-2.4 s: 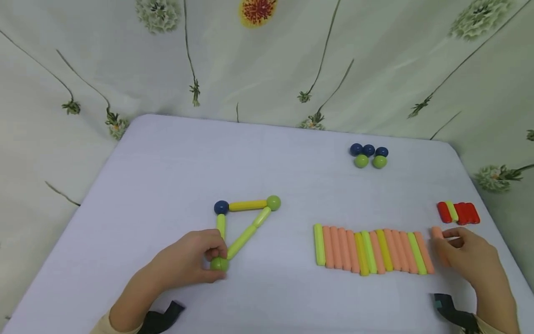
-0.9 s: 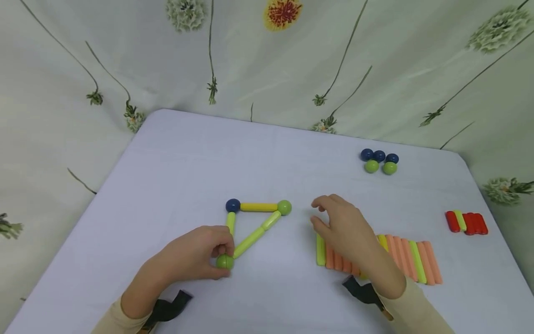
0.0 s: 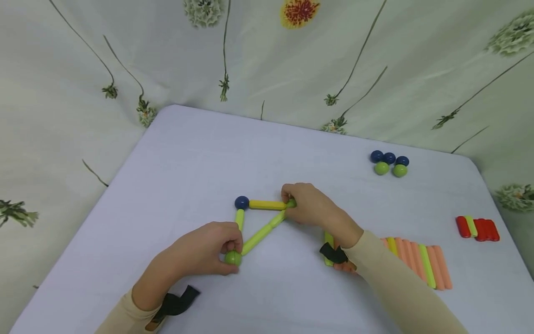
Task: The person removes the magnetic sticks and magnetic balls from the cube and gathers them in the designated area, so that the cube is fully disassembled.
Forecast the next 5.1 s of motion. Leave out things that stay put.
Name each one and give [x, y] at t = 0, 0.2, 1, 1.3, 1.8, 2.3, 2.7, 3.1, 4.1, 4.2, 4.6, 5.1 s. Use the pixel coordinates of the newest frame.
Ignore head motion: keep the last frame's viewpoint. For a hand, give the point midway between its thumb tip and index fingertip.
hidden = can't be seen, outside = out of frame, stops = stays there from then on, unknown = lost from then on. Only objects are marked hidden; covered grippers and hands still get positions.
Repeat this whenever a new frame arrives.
green magnetic ball: [291, 204] [292, 204] [338, 187] [389, 180] [393, 185] [392, 179] stops
right hand: [276, 208] [276, 208] [323, 186] [374, 180] [381, 183] [382, 177] [382, 177] [382, 177] [340, 191] [316, 202] [264, 229] [266, 229]

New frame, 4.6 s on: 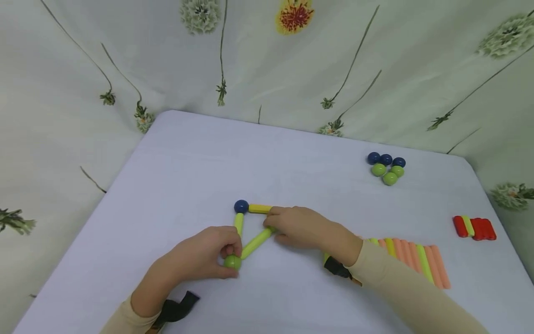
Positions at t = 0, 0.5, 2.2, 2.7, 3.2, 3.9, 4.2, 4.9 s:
short lime magnetic stick: [272, 228] [274, 230] [496, 221] hidden hidden [486, 227] stops
right hand: [263, 232] [265, 232] [490, 217] [475, 217] [466, 215] [287, 238] [247, 252] [239, 255]

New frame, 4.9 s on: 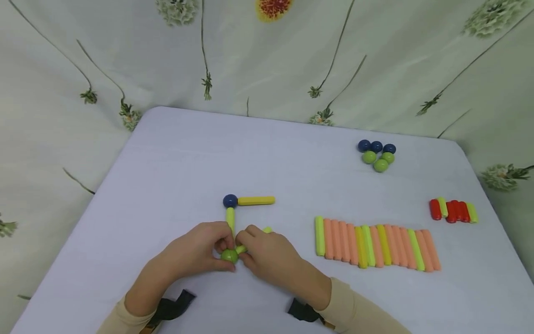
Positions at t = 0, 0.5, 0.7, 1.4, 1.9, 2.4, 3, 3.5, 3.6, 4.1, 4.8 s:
long lime magnetic stick: [252, 241] [257, 246] [252, 246] [372, 214] [454, 242] [444, 250] [444, 255] stops
long yellow magnetic stick: [256, 200] [256, 200] [256, 200] [256, 200] [256, 200] [256, 200] [266, 213] [258, 217] stops
green magnetic ball: [229, 256] [231, 258] [229, 259] [230, 259] [231, 259] [230, 259] [232, 268] [231, 273] stops
dark blue magnetic ball: [230, 201] [230, 201] [230, 201] [230, 201] [230, 201] [230, 201] [239, 211] [240, 214] stops
long lime magnetic stick: [230, 222] [230, 222] [230, 222] [230, 222] [230, 222] [230, 222] [238, 235] [236, 242] stops
left hand: [221, 261] [221, 262] [221, 263] [223, 262] [225, 261] [224, 261] [224, 271] [221, 276] [222, 267] [232, 214] [230, 215]
right hand: [229, 250] [236, 250] [242, 246] [354, 213] [427, 225] [419, 231] [338, 219] [245, 216] [242, 215] [237, 216] [244, 217]

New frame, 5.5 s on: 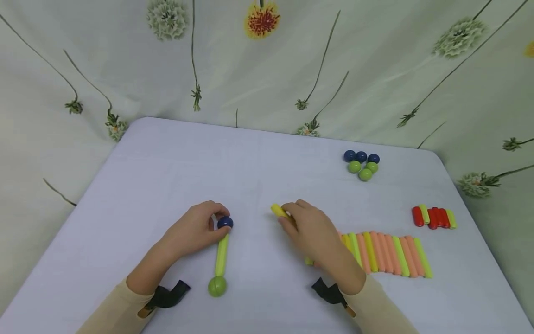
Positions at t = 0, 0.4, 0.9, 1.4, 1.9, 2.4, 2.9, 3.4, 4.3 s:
long yellow magnetic stick: [281, 212] [373, 207] [429, 246] [430, 251] [433, 258] stops
green magnetic ball: [217, 287] [217, 287] [217, 287] [217, 287] [217, 287] [218, 286] [222, 284] [243, 280] [339, 217]
right hand: [271, 216] [360, 211] [419, 243] [411, 242] [295, 248] [213, 283] [209, 286] [229, 279] [326, 216]

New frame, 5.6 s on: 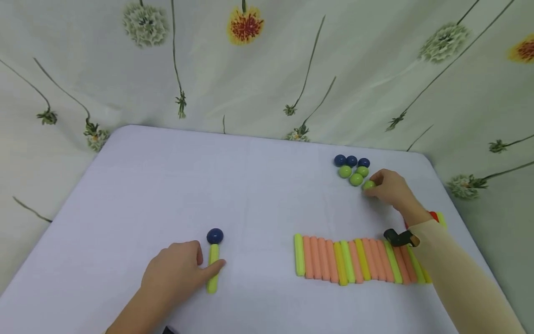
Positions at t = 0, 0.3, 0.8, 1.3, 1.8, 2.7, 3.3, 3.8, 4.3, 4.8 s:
dark blue magnetic ball: [215, 236] [214, 235] [216, 234] [218, 233] [221, 233] [249, 241] [257, 243] [305, 197] [330, 181] [330, 181]
long lime magnetic stick: [214, 267] [211, 266] [212, 263] [212, 263] [212, 261] [232, 266] [236, 266] [232, 264] stops
left hand: [201, 264] [200, 275] [199, 274] [201, 273] [200, 271] [219, 275] [222, 275] [219, 273] stops
right hand: [356, 186] [357, 184] [358, 184] [360, 185] [360, 185] [241, 241] [240, 246] [288, 199] [317, 182] [319, 181]

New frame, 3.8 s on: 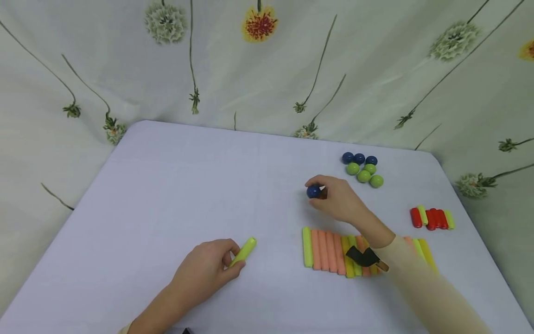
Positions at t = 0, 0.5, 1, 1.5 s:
dark blue magnetic ball: [314, 192] [338, 177] stops
right hand: [297, 194] [325, 178] [327, 177] unknown

